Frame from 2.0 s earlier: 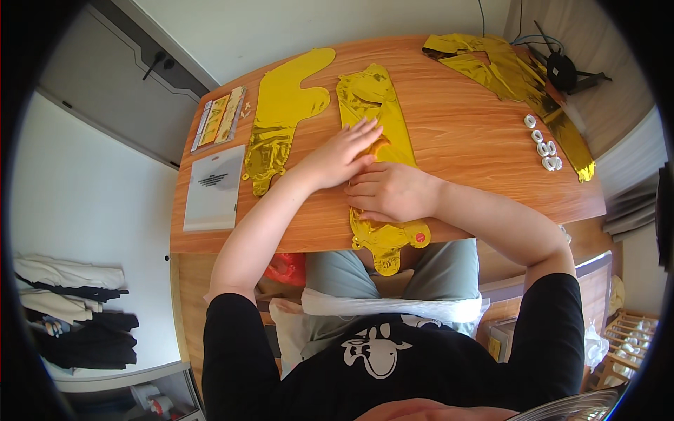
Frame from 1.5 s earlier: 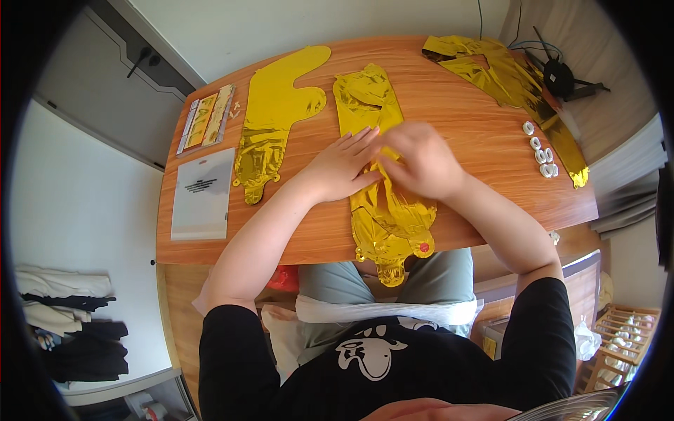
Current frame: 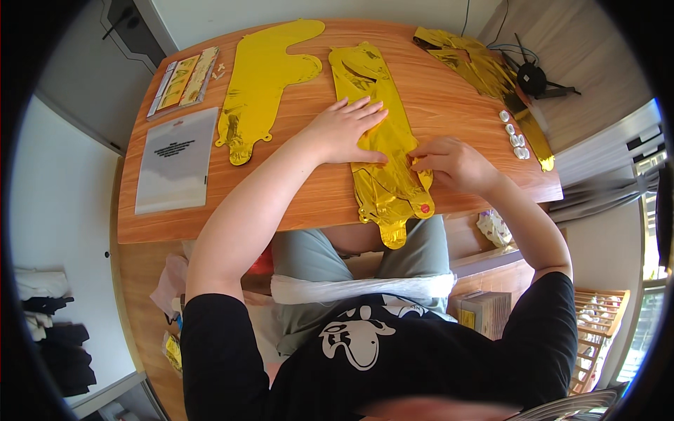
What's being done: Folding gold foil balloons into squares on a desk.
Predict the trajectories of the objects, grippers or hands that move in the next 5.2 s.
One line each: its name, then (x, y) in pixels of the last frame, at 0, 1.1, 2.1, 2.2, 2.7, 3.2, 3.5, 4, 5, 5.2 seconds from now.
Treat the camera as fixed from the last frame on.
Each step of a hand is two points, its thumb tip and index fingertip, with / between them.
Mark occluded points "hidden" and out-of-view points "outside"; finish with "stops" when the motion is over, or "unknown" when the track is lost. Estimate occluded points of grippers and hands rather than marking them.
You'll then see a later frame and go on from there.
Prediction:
long gold foil balloon with red sticker: (379, 142) (374, 143) (375, 142) (377, 141) (376, 142) (376, 142) (378, 141) (376, 144) (385, 180) (383, 183)
left hand: (381, 162)/(384, 109) (378, 137)/(381, 109) (378, 161)/(382, 110) (378, 160)/(382, 109) (380, 160)/(383, 108) (383, 161)/(380, 109) (383, 161)/(380, 108) (378, 165)/(379, 110) (373, 242)/(397, 159) (350, 235)/(393, 202)
right hand: (436, 167)/(418, 166) (410, 186)/(396, 177) (396, 188)/(387, 137) (395, 185)/(386, 128) (402, 185)/(390, 140) (402, 196)/(382, 138) (424, 147)/(417, 143) (427, 170)/(413, 160) (416, 221)/(400, 204) (417, 223)/(402, 206)

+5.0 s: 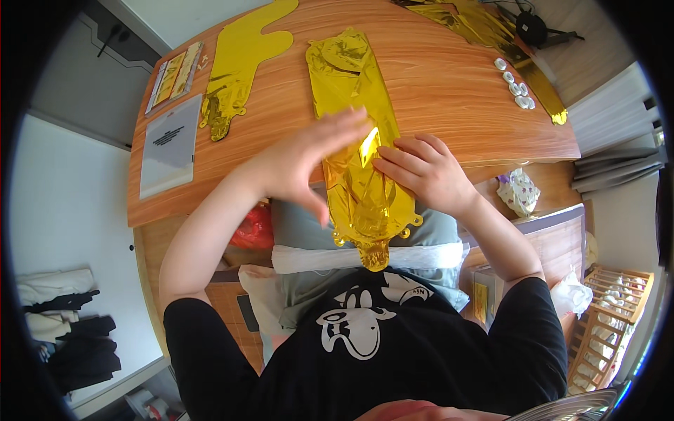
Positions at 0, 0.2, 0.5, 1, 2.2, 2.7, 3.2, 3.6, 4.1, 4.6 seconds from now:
long gold foil balloon with red sticker: (360, 137) (359, 140) (359, 140) (358, 143) (359, 143) (359, 136) (353, 107) (354, 104) (354, 99) (358, 100)
left hand: (336, 198)/(360, 110) (332, 198)/(371, 159) (331, 181)/(369, 159) (339, 181)/(369, 160) (341, 188)/(369, 162) (337, 173)/(360, 154) (339, 158)/(325, 134) (336, 160)/(317, 112) (366, 206)/(364, 156) (369, 207)/(368, 157)
right hand: (401, 179)/(378, 160) (402, 181)/(380, 162) (406, 175)/(394, 160) (409, 175)/(397, 166) (395, 188)/(381, 176) (396, 163)/(387, 151) (381, 138)/(377, 125) (376, 138)/(384, 122) (383, 139)/(383, 113) (407, 154)/(412, 118)

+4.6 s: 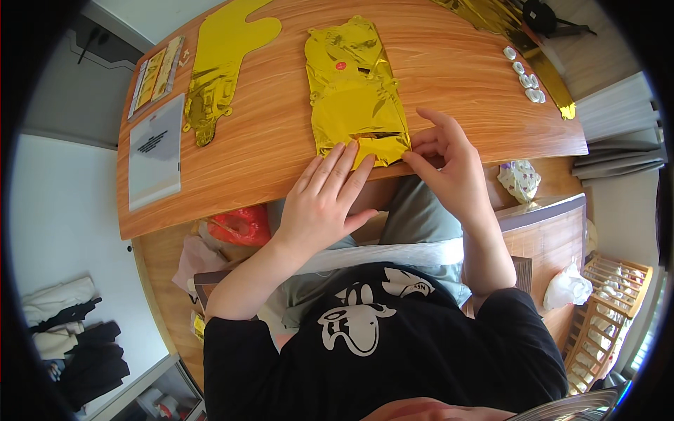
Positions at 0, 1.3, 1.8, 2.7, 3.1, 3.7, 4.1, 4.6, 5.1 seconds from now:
long gold foil balloon with red sticker: (356, 95) (358, 97) (358, 96) (359, 120) (355, 120) (355, 118) (355, 127) (355, 136) (355, 137)
left hand: (371, 211)/(370, 158) (368, 201)/(378, 162) (365, 198)/(377, 161) (326, 202)/(328, 204) (331, 207)/(331, 199) (347, 209)/(342, 126) (330, 189)/(337, 131) (316, 185)/(331, 146) (317, 187)/(332, 144)
right hand: (412, 155)/(417, 114) (421, 163)/(423, 141) (419, 178)/(407, 169) (418, 197)/(418, 199) (414, 201)/(416, 195) (413, 194)/(389, 115) (409, 168)/(382, 126) (410, 169)/(381, 139) (398, 167)/(377, 140)

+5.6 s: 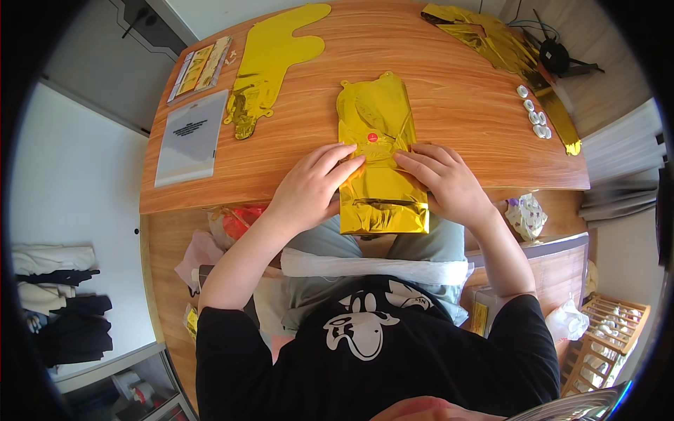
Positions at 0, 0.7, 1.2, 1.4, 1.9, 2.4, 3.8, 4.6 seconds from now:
long gold foil balloon with red sticker: (380, 154) (382, 120) (375, 117) (377, 116) (378, 116) (381, 120) (375, 121) (372, 122)
left hand: (341, 193)/(361, 158) (346, 154)/(340, 147) (348, 152)/(329, 114) (360, 124)/(344, 80) (387, 138)/(389, 100) (393, 155)/(390, 104) (348, 162)/(347, 98) (344, 154)/(331, 81)
right hand: (415, 182)/(399, 157) (413, 142)/(419, 127) (408, 134)/(415, 112) (407, 134)/(417, 107) (415, 136)/(425, 107) (419, 153)/(426, 127) (407, 156)/(396, 99) (406, 160)/(390, 96)

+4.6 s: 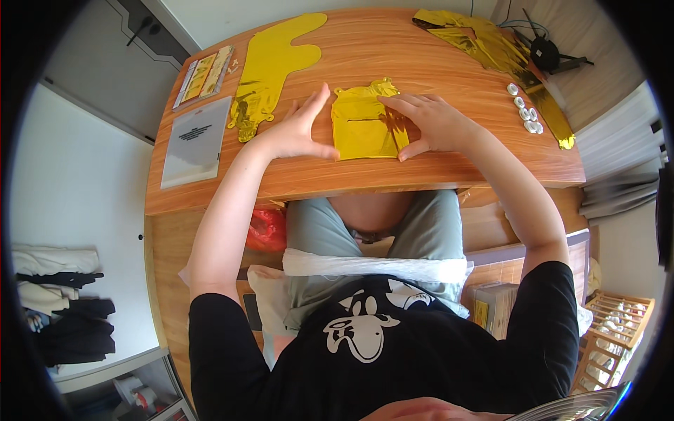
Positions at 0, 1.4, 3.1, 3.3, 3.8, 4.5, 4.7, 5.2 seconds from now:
long gold foil balloon with red sticker: (368, 123) (372, 122) (368, 171) (369, 171) (367, 164) (373, 152) (373, 156) (376, 158)
left hand: (341, 154)/(328, 86) (393, 148)/(377, 92) (372, 235)/(386, 177) (360, 218)/(382, 182) (338, 169)/(344, 144) (370, 122)/(380, 100) (373, 138)/(386, 108) (377, 147)/(385, 113)
right hand: (400, 158)/(384, 98) (407, 158)/(394, 92) (420, 205)/(386, 130) (418, 205)/(390, 140) (420, 168)/(422, 160) (418, 129)/(420, 122) (408, 124)/(401, 115) (407, 127)/(394, 119)

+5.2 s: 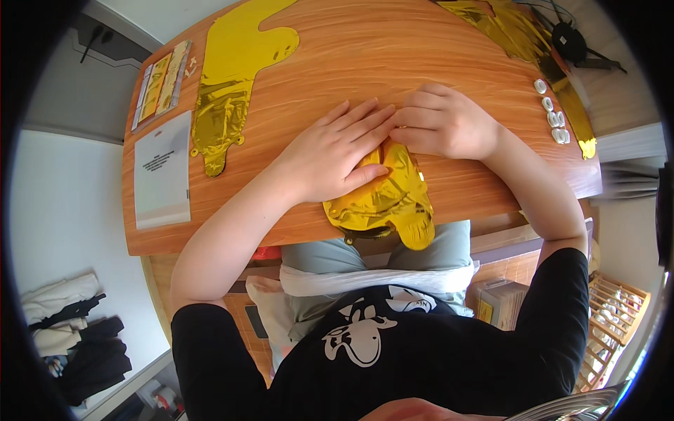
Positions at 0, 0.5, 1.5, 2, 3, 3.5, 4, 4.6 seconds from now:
right hand: (418, 142)/(402, 134) (412, 146)/(401, 134) (419, 156)/(412, 148) (419, 160)/(409, 148) (430, 179)/(414, 157) (425, 179)/(410, 156) (424, 179)/(410, 160) (426, 185)/(413, 171)

